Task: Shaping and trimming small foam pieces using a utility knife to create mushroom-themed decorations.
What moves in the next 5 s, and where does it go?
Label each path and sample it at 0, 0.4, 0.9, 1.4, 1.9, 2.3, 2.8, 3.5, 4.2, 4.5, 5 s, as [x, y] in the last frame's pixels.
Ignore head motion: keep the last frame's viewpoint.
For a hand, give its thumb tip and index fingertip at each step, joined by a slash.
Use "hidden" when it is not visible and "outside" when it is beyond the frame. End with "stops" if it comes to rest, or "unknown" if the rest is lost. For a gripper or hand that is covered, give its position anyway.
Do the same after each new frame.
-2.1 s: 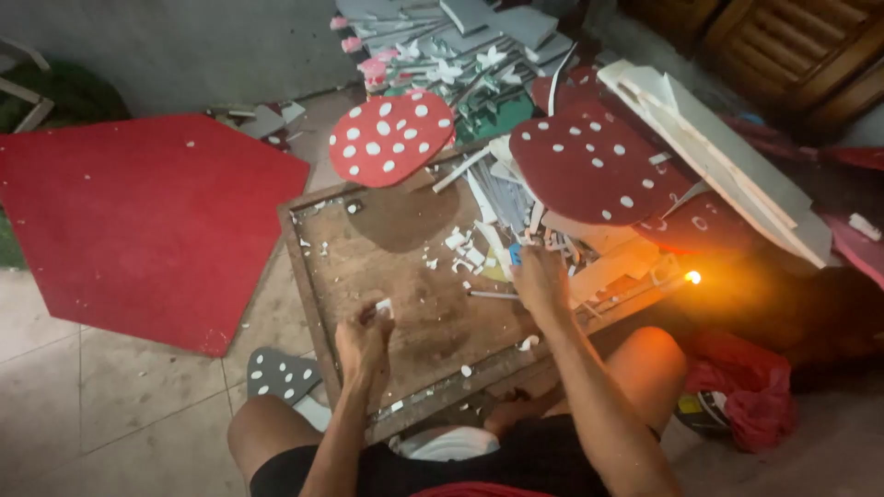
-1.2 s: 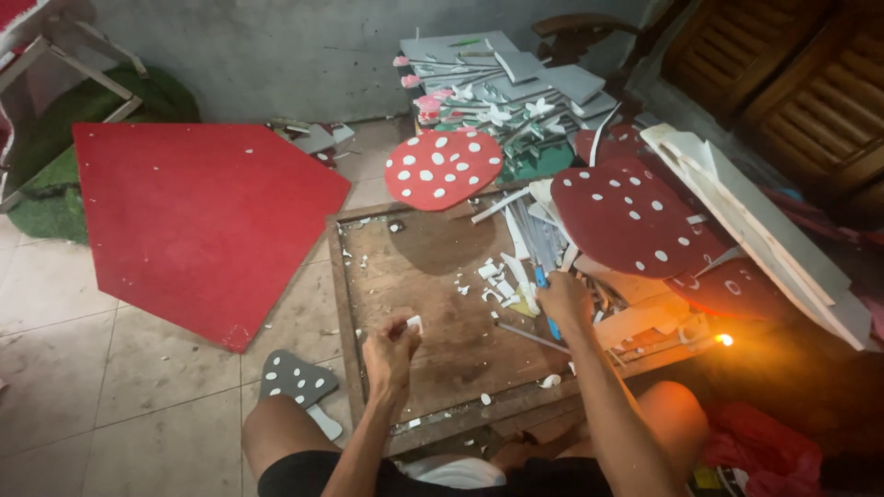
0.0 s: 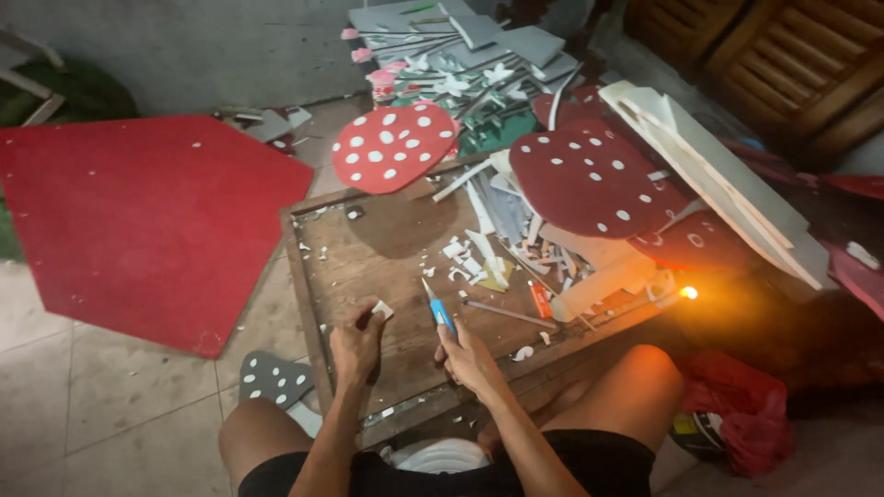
blue utility knife: [442, 318] [442, 317] [422, 326] [410, 326] [408, 326] [398, 317] [423, 342] [403, 311] stops
right hand: [444, 327]/[451, 316] [451, 324]/[443, 329] [424, 341]/[428, 319] [416, 348]/[413, 320] [417, 347]/[413, 322] [410, 340]/[404, 313] [428, 358]/[426, 338] [416, 325]/[408, 310] [412, 328]/[410, 321] [407, 332]/[408, 319] [413, 328]/[406, 314]

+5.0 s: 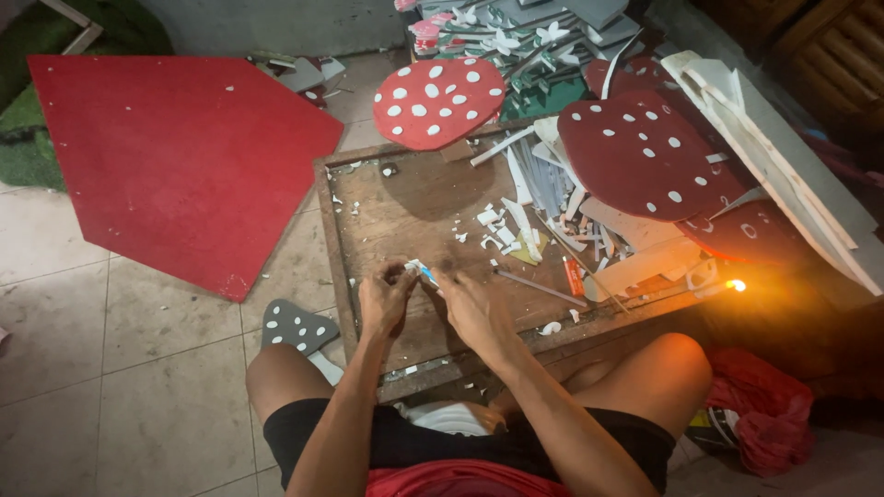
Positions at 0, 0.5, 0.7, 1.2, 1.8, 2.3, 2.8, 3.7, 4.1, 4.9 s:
blue utility knife: [431, 277] [431, 284] [429, 282] [452, 286] [433, 270] [433, 271] [458, 270] [428, 266] stops
left hand: [414, 275]/[408, 268] [409, 273]/[407, 269] [410, 273]/[406, 268] [400, 266]/[397, 253] [415, 272]/[409, 265] [414, 270]/[411, 264] [408, 267]/[402, 259] stops
right hand: [442, 293]/[436, 279] [438, 300]/[434, 283] [433, 300]/[432, 280] [459, 306]/[457, 283] [441, 279]/[441, 266] [441, 279]/[448, 276] [461, 283]/[459, 267] [437, 276]/[436, 267] [437, 278]/[438, 274] [437, 273]/[439, 256]

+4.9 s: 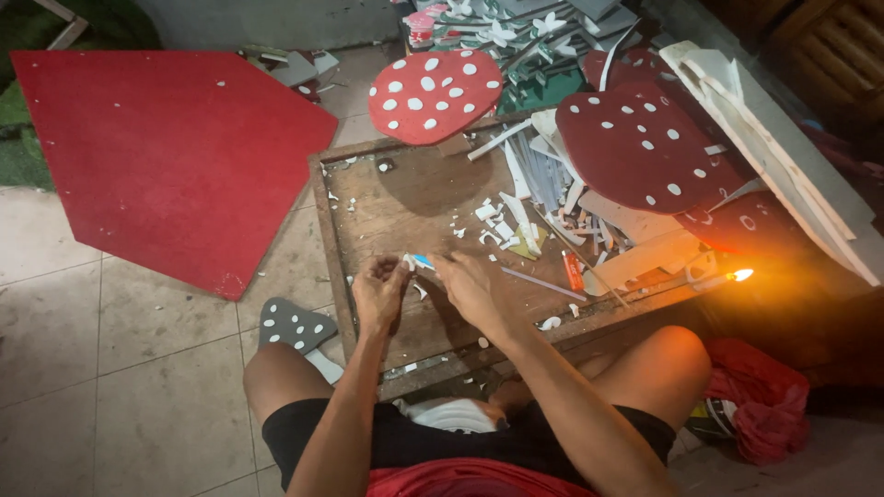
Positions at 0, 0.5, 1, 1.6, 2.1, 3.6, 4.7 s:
blue utility knife: [427, 262] [425, 266] [424, 273] [423, 271] [444, 285] [423, 272] [426, 270]
right hand: [434, 272]/[436, 254] [438, 280]/[438, 276] [431, 290]/[436, 291] [437, 284]/[433, 278] [454, 299]/[449, 283] [435, 286]/[431, 279] [438, 284]/[437, 273]

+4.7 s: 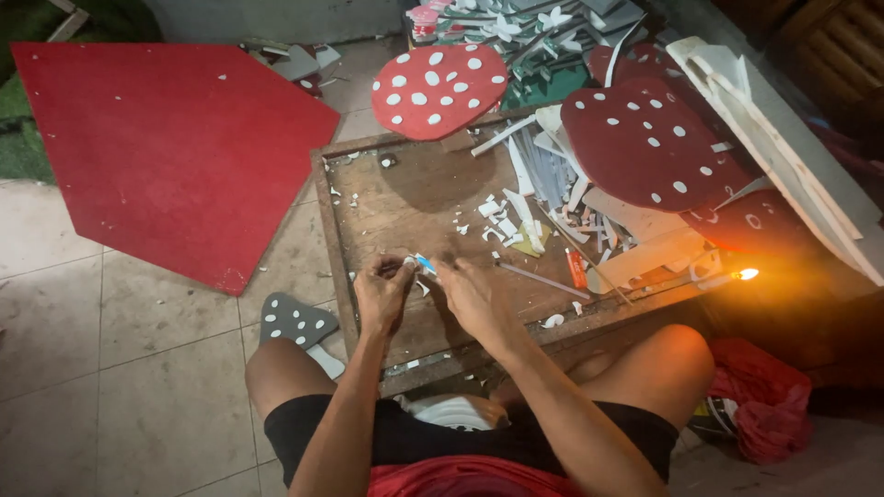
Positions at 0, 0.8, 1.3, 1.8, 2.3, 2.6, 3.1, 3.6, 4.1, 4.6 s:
small white foam piece: [409, 261] [409, 259] [402, 257] [407, 258] [407, 257] [407, 258] [407, 258] [384, 253] [374, 256] [386, 253]
blue utility knife: [428, 266] [436, 268] [444, 264] [445, 265] [449, 264] [456, 261] [457, 258] [456, 290] [470, 276] [473, 249]
left hand: [411, 268]/[405, 262] [410, 268]/[404, 262] [404, 263]/[399, 254] [405, 262]/[403, 253] [405, 264]/[401, 253] [407, 264]/[403, 253] [405, 264]/[400, 255] [384, 252]/[379, 249] [370, 254]/[367, 252] [384, 257]/[375, 247]
right hand: [440, 280]/[439, 269] [436, 286]/[434, 272] [442, 287]/[440, 268] [437, 285]/[430, 266] [438, 287]/[431, 266] [433, 284]/[433, 269] [429, 287]/[431, 278] [451, 306]/[444, 290] [449, 305]/[445, 293] [457, 274]/[467, 259]

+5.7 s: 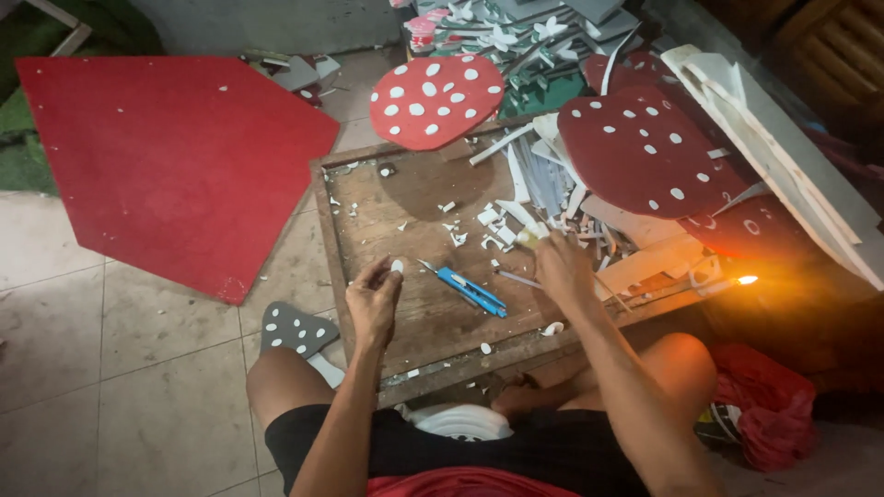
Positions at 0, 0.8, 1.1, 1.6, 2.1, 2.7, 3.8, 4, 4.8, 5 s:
small white foam piece: [396, 266] [399, 263] [416, 259] [417, 265] [432, 272] [419, 261] [426, 271] [419, 268] [436, 272] [427, 266]
yellow and dark gray sandpaper piece: [530, 237] [509, 273] [481, 281] [430, 279] [439, 269] [437, 281] [430, 267] [440, 277] [434, 259] [439, 271]
left hand: [400, 274]/[390, 259] [397, 268]/[392, 257] [414, 264]/[407, 251] [416, 270]/[409, 263] [434, 280]/[428, 270] [418, 268]/[408, 263] [427, 270]/[422, 263] [414, 271]/[407, 266] [438, 279]/[434, 263] [424, 271]/[415, 266]
right hand: [538, 254]/[544, 253] [519, 250]/[514, 247] [483, 261]/[485, 264] [422, 269]/[402, 274] [435, 261]/[417, 264] [443, 265]/[419, 261] [426, 275]/[414, 266] [445, 281]/[425, 268] [434, 252]/[421, 245] [431, 253]/[422, 242]

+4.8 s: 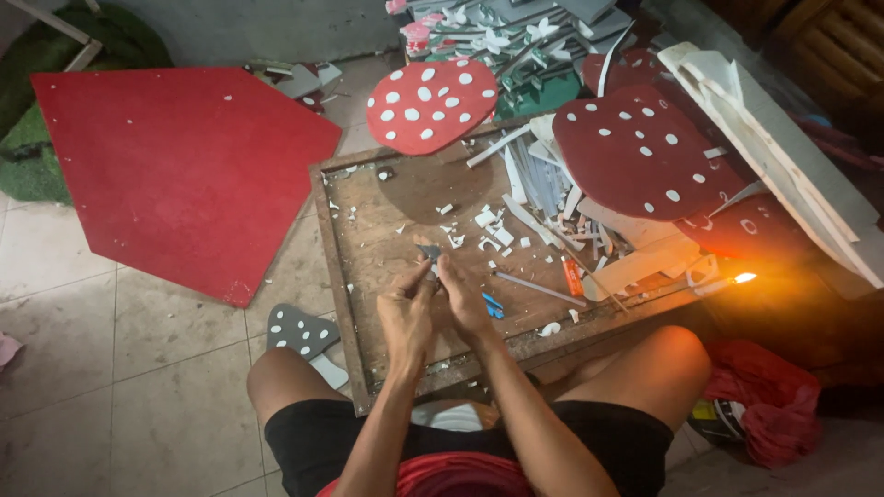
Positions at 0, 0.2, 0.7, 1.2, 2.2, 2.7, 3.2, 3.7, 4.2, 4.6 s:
small white foam piece: [434, 271] [425, 264] [422, 268] [434, 274] [406, 264] [401, 284] [362, 282] [374, 283] [389, 286] [450, 294]
blue utility knife: [490, 302] [490, 302] [490, 302] [490, 302] [490, 302] [490, 302] [458, 272] [475, 236] [481, 246] [463, 256]
yellow and dark gray sandpaper piece: [431, 257] [436, 269] [438, 274] [436, 260] [416, 278] [483, 225] [504, 225] stops
left hand: [436, 277]/[432, 261] [423, 269]/[414, 265] [417, 270]/[412, 259] [443, 285]/[435, 270] [402, 267]/[397, 258] [398, 289]/[393, 278] [359, 283]/[356, 275] [366, 281]/[366, 276] [384, 283]/[382, 278] [458, 299]/[461, 287]
right hand: [431, 250]/[418, 244] [427, 250]/[420, 241] [428, 262]/[409, 256] [433, 254]/[419, 248] [420, 293]/[418, 262] [475, 227]/[487, 204] [472, 294]/[480, 274] [490, 266]/[496, 253] [478, 272]/[489, 265] [462, 279]/[473, 276]

